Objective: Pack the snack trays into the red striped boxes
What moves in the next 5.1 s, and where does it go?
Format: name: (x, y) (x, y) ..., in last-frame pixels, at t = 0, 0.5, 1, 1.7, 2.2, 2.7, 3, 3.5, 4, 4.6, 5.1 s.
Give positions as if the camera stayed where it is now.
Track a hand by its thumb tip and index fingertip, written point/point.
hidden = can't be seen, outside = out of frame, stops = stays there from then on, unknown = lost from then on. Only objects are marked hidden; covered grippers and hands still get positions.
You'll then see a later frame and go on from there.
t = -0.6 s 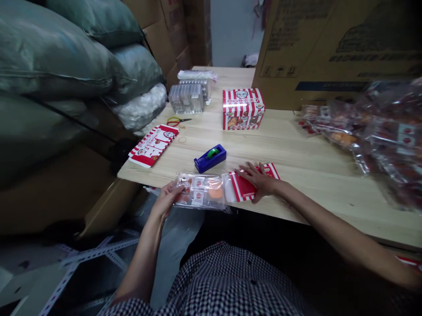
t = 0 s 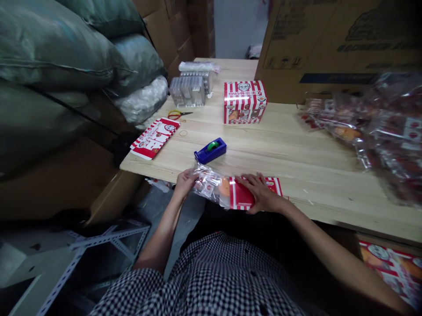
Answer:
clear wrapped snack tray: (212, 186) (201, 180) (209, 187) (208, 187) (209, 186) (202, 182) (210, 182) (215, 182) (213, 183) (212, 181) (221, 182)
left hand: (201, 175)/(200, 172) (185, 175)/(180, 169) (198, 187)/(197, 179) (197, 185)/(201, 180) (199, 184)/(204, 179) (191, 173)/(195, 169) (201, 174)/(203, 170) (204, 171)/(205, 167) (199, 173)/(200, 171) (200, 172)/(200, 168) (213, 176)/(211, 169)
right hand: (249, 211)/(236, 177) (246, 208)/(239, 178) (244, 207)/(240, 176) (244, 205)/(240, 176) (246, 206)/(243, 175) (250, 209)/(242, 178) (251, 211)/(241, 180) (249, 210)/(240, 179) (246, 207)/(240, 179) (245, 207)/(239, 178) (243, 204)/(240, 175)

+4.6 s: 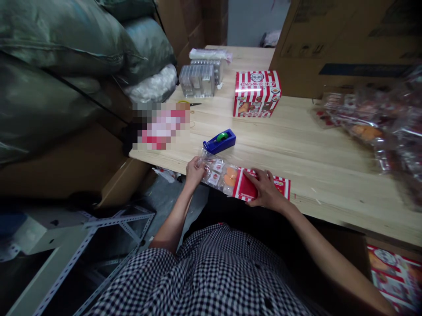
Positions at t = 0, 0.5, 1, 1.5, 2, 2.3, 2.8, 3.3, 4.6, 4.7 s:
red striped box: (260, 187) (262, 187) (269, 180) (280, 217) (256, 217) (252, 217) (257, 221) (257, 230) stops
clear wrapped snack tray: (218, 174) (227, 175) (259, 161) (287, 201) (258, 206) (254, 207) (259, 214) hidden hidden hidden
left hand: (207, 164)/(207, 160) (220, 168)/(218, 161) (256, 176)/(263, 158) (268, 209)/(275, 196) (251, 203)/(253, 194) (243, 203)/(249, 193) (251, 207)/(256, 205) (259, 198)/(262, 191) (253, 200)/(257, 202) (256, 202)/(262, 201)
right hand: (249, 201)/(245, 172) (248, 198)/(247, 169) (249, 192)/(283, 162) (321, 214)/(305, 195) (271, 207)/(269, 205) (266, 207)/(268, 208) (287, 217)/(273, 211) (282, 211)/(278, 204) (276, 210)/(268, 208) (275, 210)/(268, 207)

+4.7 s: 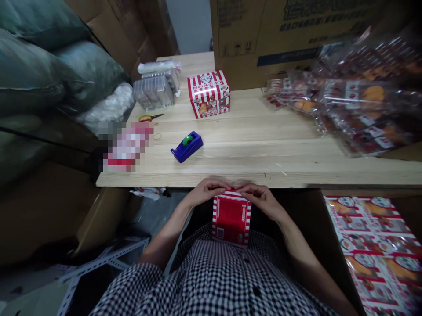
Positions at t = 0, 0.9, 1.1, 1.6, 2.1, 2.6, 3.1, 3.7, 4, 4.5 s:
left hand: (225, 192)/(232, 189) (223, 197)/(231, 191) (223, 203)/(231, 191) (221, 198)/(227, 190) (230, 195)/(234, 192) (229, 192)/(234, 189) (236, 197)/(240, 190) (239, 198)/(244, 192) (240, 198)/(244, 193) (239, 201)/(244, 195)
right hand: (242, 194)/(237, 193) (243, 199)/(235, 190) (243, 205)/(234, 192) (242, 197)/(238, 188) (249, 196)/(240, 191) (246, 201)/(240, 190) (248, 200)/(244, 188) (249, 199)/(246, 190) (250, 198)/(249, 196) (251, 203)/(251, 201)

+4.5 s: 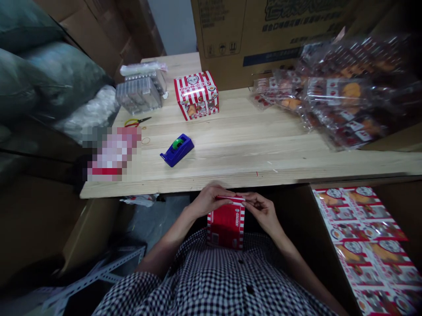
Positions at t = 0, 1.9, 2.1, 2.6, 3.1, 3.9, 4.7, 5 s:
red striped box: (226, 223) (225, 221) (226, 221) (224, 222) (226, 220) (230, 209) (229, 207) (234, 181)
left hand: (232, 203)/(238, 196) (232, 194)/(242, 197) (231, 196)/(244, 197) (237, 202)/(242, 197) (215, 202)/(220, 195) (167, 157)/(162, 150) (160, 155)/(164, 157) (162, 160)/(163, 163)
right hand: (245, 204)/(244, 202) (242, 205)/(242, 198) (241, 202)/(243, 195) (242, 202)/(242, 200) (236, 203)/(229, 197) (240, 197)/(236, 192) (244, 195)/(242, 188) (256, 174)/(259, 162)

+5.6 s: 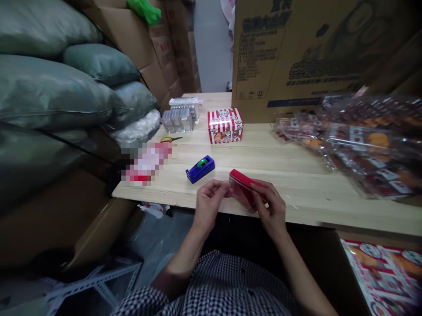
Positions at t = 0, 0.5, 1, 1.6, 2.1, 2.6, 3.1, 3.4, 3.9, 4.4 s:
red striped box: (245, 190) (247, 188) (246, 189) (246, 188) (281, 220) outside outside outside hidden hidden
red striped box: (146, 163) (146, 163) (146, 163) (146, 163) hidden hidden hidden hidden (147, 165) (139, 152)
left hand: (225, 184)/(225, 188) (245, 184)/(246, 189) (242, 187)/(228, 190) (241, 186)/(245, 181) (262, 251)/(281, 260) (237, 216)/(240, 200) (238, 219)/(240, 207) (231, 216)/(232, 203) (157, 167)/(145, 159) (133, 166)/(136, 165)
right hand: (255, 193)/(250, 186) (253, 194)/(246, 181) (257, 191)/(251, 182) (252, 191)/(251, 181) (300, 248)/(293, 236) unknown

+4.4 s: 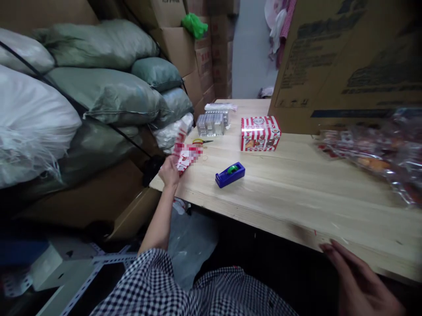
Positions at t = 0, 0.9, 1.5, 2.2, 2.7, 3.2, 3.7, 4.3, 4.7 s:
red striped box: (178, 149) (343, 238) (361, 248) (356, 244) (360, 247) (347, 251) (342, 249) (306, 252) (312, 275)
left hand: (175, 161)/(176, 161) (309, 243)/(290, 213) (320, 255)/(302, 218) (319, 250)/(299, 215) (315, 239)/(307, 215) (318, 250)/(299, 208) (315, 244)/(304, 226) (284, 226)/(282, 218) (288, 237)/(286, 229)

